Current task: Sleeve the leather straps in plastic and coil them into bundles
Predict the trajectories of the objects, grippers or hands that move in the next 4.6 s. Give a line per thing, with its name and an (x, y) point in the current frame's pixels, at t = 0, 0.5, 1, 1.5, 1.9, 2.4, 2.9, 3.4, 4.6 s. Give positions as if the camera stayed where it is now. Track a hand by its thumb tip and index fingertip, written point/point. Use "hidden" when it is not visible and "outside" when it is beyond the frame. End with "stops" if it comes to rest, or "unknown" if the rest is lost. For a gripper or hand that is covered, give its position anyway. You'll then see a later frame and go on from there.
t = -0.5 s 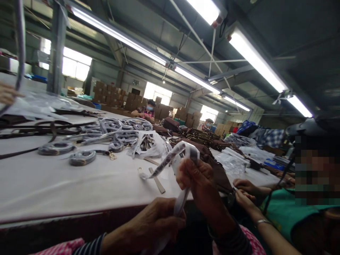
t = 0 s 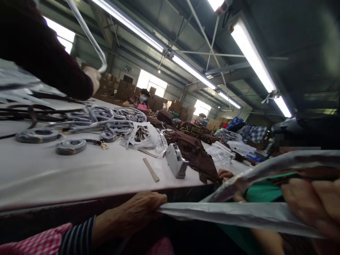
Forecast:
leather strap in plastic sleeve: (250, 211) (171, 248) (167, 186) (159, 181) (163, 174) (155, 196) (161, 198) (161, 191) (159, 172)
left hand: (165, 213)/(160, 218) outside (154, 191)/(146, 202) (166, 175)/(158, 186) (162, 181)/(157, 191) unknown

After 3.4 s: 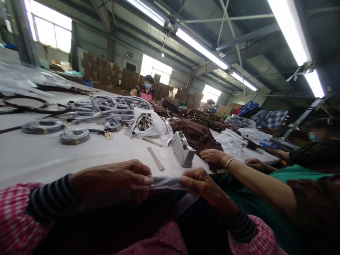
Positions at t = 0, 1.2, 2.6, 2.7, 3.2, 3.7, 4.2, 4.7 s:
leather strap in plastic sleeve: (165, 183) (162, 163) (145, 177) (144, 167) (141, 161) (156, 177) (144, 143) (144, 178)
left hand: (154, 182)/(149, 192) (160, 172)/(165, 177) (146, 174)/(144, 189) (143, 163)/(143, 177) (146, 148)/(150, 149) (154, 183)/(144, 196) (147, 130)/(153, 136) (143, 187)/(134, 192)
right hand: (179, 178)/(191, 192) (166, 157)/(161, 159) (148, 170)/(150, 179) (151, 164)/(148, 169) (143, 188)/(133, 199) (164, 173)/(166, 172) (144, 181)/(138, 180) (171, 156)/(172, 159)

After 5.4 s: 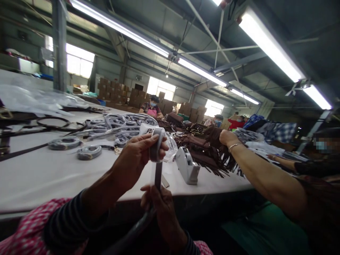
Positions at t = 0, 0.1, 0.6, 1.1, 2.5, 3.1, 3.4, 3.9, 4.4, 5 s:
leather strap in plastic sleeve: (157, 146) (161, 147) (156, 174) (159, 188) (144, 176) (131, 178) (134, 182) (134, 176) (134, 173) (136, 153)
beige paper strip: (164, 181) (164, 181) (164, 181) (164, 181) (164, 181) (164, 181) (164, 181) (164, 181) (164, 181) (167, 170)
left hand: (160, 137)/(166, 142) (166, 143)/(168, 147) (161, 194)/(159, 185) (154, 189)/(139, 201) (138, 154)/(146, 166) (127, 185)/(131, 181) (125, 186)/(132, 183) (130, 182)/(134, 181) (136, 180)/(134, 184) (140, 154)/(133, 161)
right hand: (153, 184)/(141, 191) (153, 190)/(140, 196) (166, 191)/(162, 209) (168, 183)/(170, 189) (150, 174)/(148, 175) (145, 195)/(146, 184) (153, 183)/(145, 178) (144, 179)/(140, 180) (163, 165)/(161, 166) (162, 173)/(164, 173)

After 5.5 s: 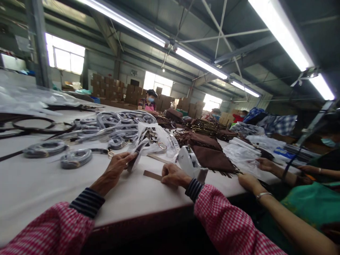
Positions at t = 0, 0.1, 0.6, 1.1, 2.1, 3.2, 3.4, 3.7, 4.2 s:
leather strap in plastic sleeve: (136, 156) (136, 158) (136, 163) (136, 162) (137, 163) (145, 175) stops
beige paper strip: (155, 176) (155, 176) (152, 174) (153, 173) (149, 172) (167, 172) stops
left hand: (139, 153)/(136, 161) (139, 153)/(137, 160) (138, 153)/(139, 159) (138, 153)/(137, 159) (139, 156)/(141, 160) (149, 179)/(143, 180) (148, 179)/(143, 181) (146, 181)/(147, 178) (149, 180)/(145, 168)
right hand: (163, 183)/(163, 179) (162, 182)/(163, 179) (161, 177)/(161, 176) (160, 177)/(162, 177) (151, 175)/(153, 179) (151, 183)/(147, 186) (152, 184)/(147, 187) (152, 178)/(154, 181) (148, 178)/(148, 175)

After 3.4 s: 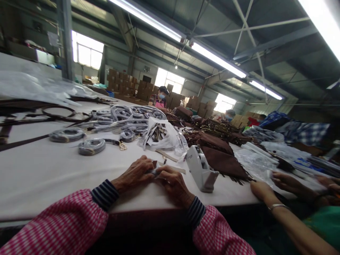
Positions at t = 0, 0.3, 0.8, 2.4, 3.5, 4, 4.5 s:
left hand: (156, 174)/(151, 176) (155, 175)/(155, 173) (157, 175)/(155, 163) (154, 177)/(162, 172) (155, 175)/(154, 176) stops
right hand: (160, 180)/(156, 182) (160, 174)/(162, 177) (157, 173)/(156, 170) (158, 170)/(157, 172) (158, 185)/(153, 176) (159, 186)/(153, 175) (162, 186)/(159, 170)

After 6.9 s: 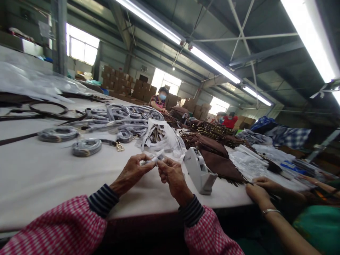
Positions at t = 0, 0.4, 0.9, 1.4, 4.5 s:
leather strap in plastic sleeve: (153, 159) (154, 158) (146, 167) (145, 168) hidden
right hand: (157, 161)/(162, 169) (157, 160)/(158, 168) (152, 158)/(154, 166) (152, 160)/(149, 158) (171, 156)/(166, 159)

